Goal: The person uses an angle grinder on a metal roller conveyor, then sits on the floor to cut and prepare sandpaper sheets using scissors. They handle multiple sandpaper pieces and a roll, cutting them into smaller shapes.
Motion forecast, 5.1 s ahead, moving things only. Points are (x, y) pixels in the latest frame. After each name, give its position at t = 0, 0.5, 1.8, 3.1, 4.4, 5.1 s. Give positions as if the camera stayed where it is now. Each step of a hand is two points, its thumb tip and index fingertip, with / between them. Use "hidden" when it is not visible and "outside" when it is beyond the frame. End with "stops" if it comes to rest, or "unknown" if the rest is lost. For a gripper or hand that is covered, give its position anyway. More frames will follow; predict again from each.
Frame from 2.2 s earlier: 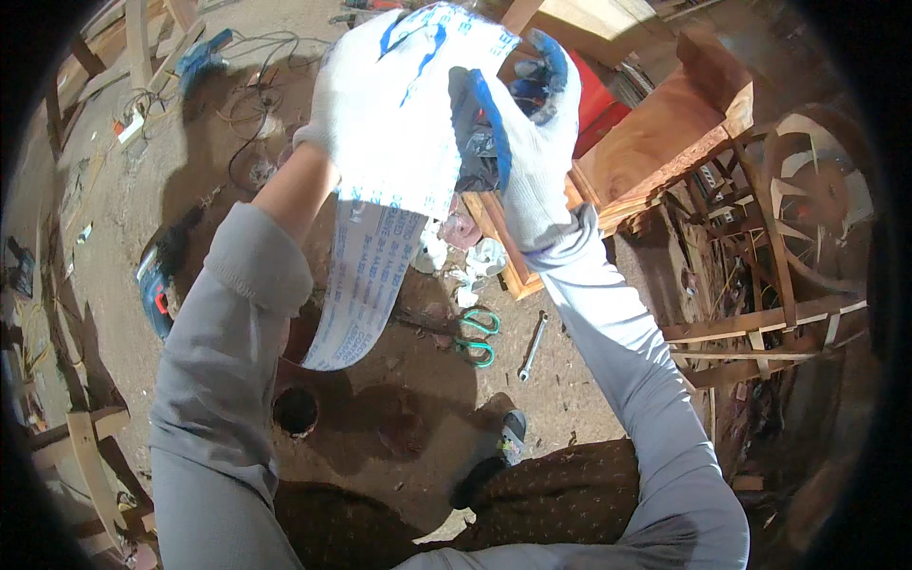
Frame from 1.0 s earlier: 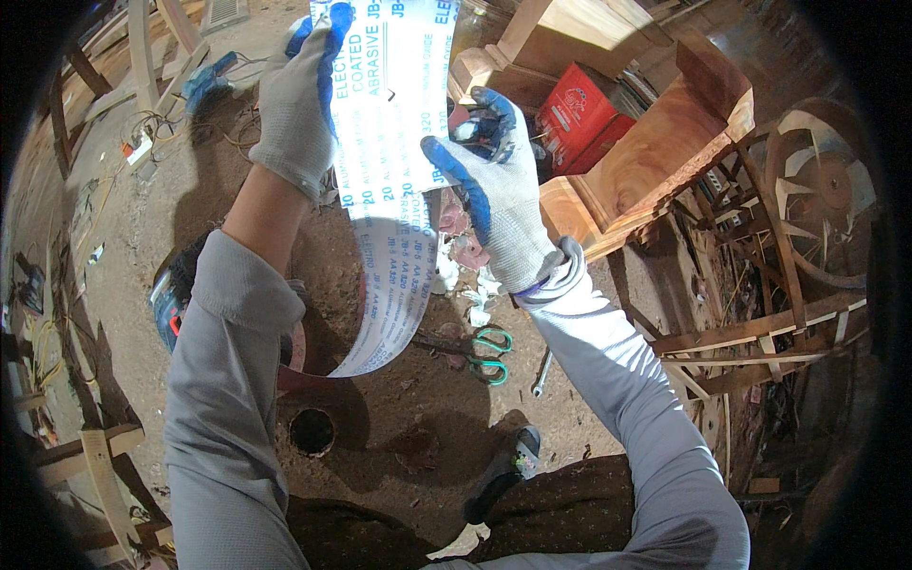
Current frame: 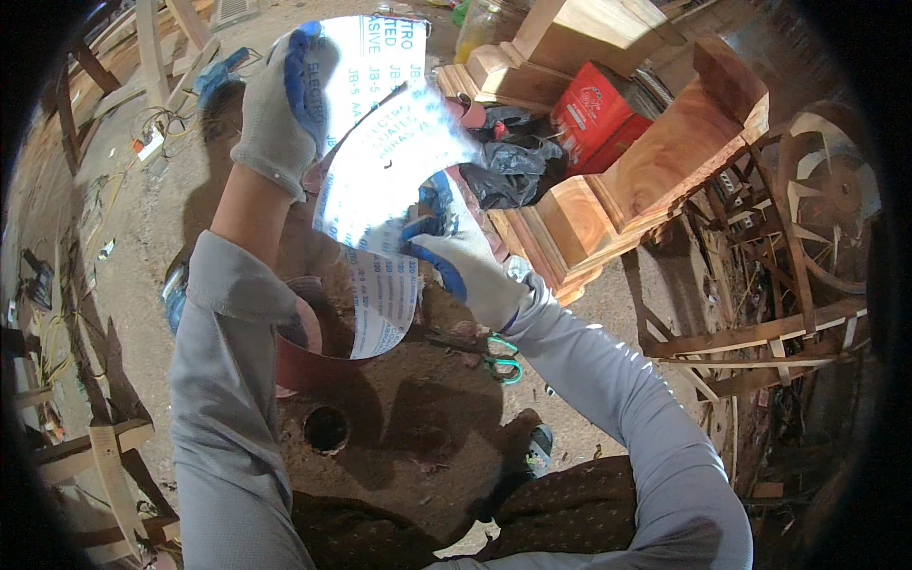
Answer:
short sandpaper piece with center hole: (388, 165) (356, 206) (408, 214) (386, 210) hidden hidden
long red sandpaper strip with printed backing: (382, 292) (355, 109) (429, 110) (387, 86) (435, 265) (431, 243)
green-handled scissors: (477, 353) (477, 353) hidden hidden (478, 360) (485, 373)
left hand: (312, 62)/(320, 43) (272, 46)/(279, 42) (395, 124)/(407, 122) (361, 113)/(367, 113) (415, 221)/(427, 204) (428, 226)/(438, 211)
right hand: (409, 235)/(431, 160) (405, 190)/(415, 173) (453, 206)/(449, 209) (410, 258)/(399, 234) (496, 366)/(478, 336) (501, 412)/(488, 386)

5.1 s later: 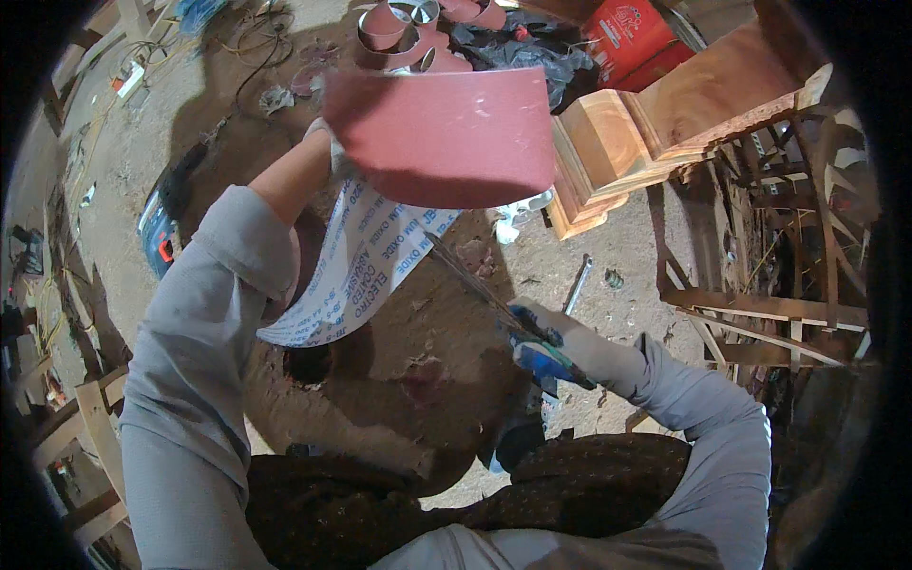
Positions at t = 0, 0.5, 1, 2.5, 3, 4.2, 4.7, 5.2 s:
short sandpaper piece with center hole: hidden hidden hidden (488, 157) (444, 137) (419, 187) (429, 195) (437, 197)
long red sandpaper strip with printed backing: (439, 142) (447, 150) (456, 152) (443, 245) (423, 224) (457, 47) stops
green-handled scissors: (496, 302) (509, 285) (514, 279) (549, 250) stops
left hand: (437, 122)/(450, 107) (438, 93)/(467, 95) (453, 94)/(481, 98) (449, 185)/(456, 181) (422, 155)/(439, 154) (407, 81)/(406, 32) (402, 103)/(398, 29) (417, 114)/(403, 37)
right hand: (512, 355)/(499, 318) (504, 302)/(484, 291) (501, 309)/(482, 282) (520, 119)/(539, 103) (466, 189)/(464, 169) (483, 151)/(494, 150) (490, 143)/(503, 150) (499, 136)/(511, 141)

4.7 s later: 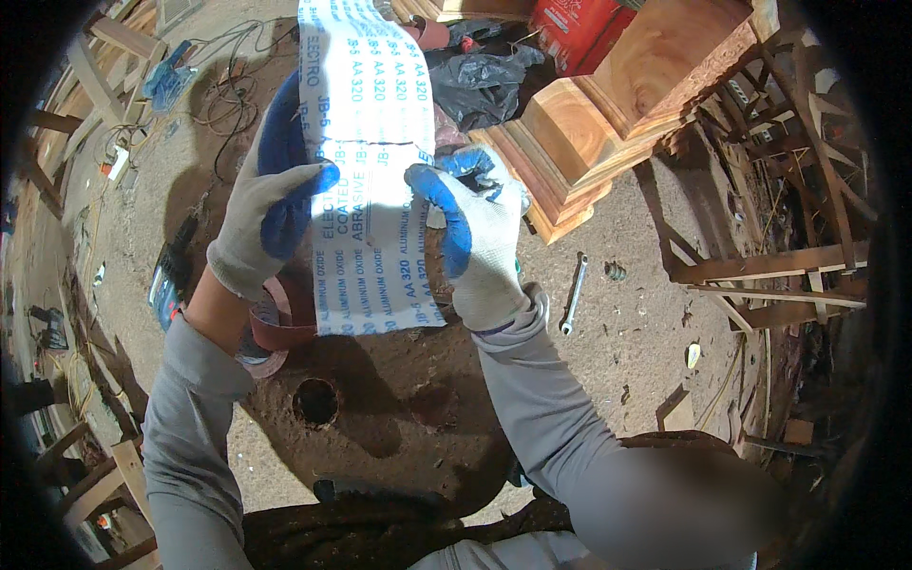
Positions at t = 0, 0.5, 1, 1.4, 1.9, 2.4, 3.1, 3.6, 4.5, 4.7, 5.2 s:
short sandpaper piece with center hole: (372, 239) (381, 239) (368, 244) (356, 211) (343, 189) (359, 195) (362, 198) (364, 200) (374, 196) (382, 198) (374, 198)
long red sandpaper strip with printed backing: (370, 93) (371, 92) (384, 112) (330, 101) (338, 295) (339, 299) (339, 301) (345, 305) (351, 309) (357, 311) (348, 314)
green-handled scissors: (486, 271) (486, 271) (486, 271) (486, 271) (486, 271) (486, 271) (470, 307) (487, 320) (440, 321) (448, 321) (450, 320)
left hand: (324, 162)/(313, 89) (340, 168)/(321, 94) (353, 176)/(362, 151) (325, 142)/(342, 129) (322, 120)/(331, 113) (354, 193)/(360, 191) (350, 191)/(354, 191) (354, 194)/(358, 194) (369, 201)/(373, 193) (376, 201)/(379, 191) (364, 196)/(368, 189)
right hand: (419, 175)/(434, 179) (426, 165)/(441, 167) (418, 153)/(417, 148) (354, 223)/(346, 204) (351, 247)/(348, 223) (417, 287)/(412, 240) (521, 317)/(487, 283) (528, 341)/(504, 296) (453, 352)/(458, 320) (453, 350)/(459, 318) (455, 358)/(462, 319)

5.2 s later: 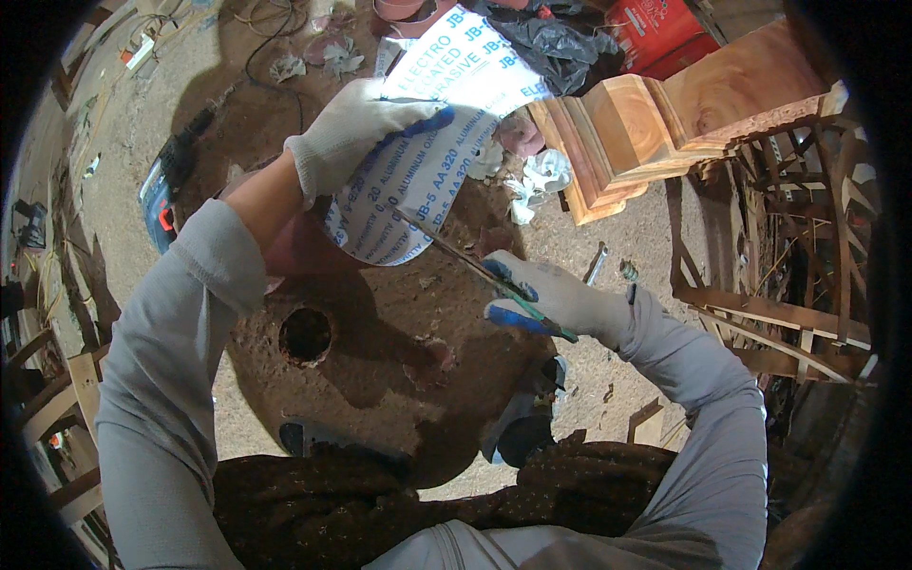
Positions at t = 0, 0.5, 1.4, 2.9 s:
long red sandpaper strip with printed backing: (378, 239) (369, 254) (471, 205) (589, 150)
left hand: (436, 115)/(435, 112) (441, 131)/(444, 136) (427, 146)/(402, 139) (513, 201)/(527, 185)
right hand: (484, 314)/(492, 275) (518, 269)/(515, 223) (460, 140)/(453, 122) (665, 61)/(636, 46)

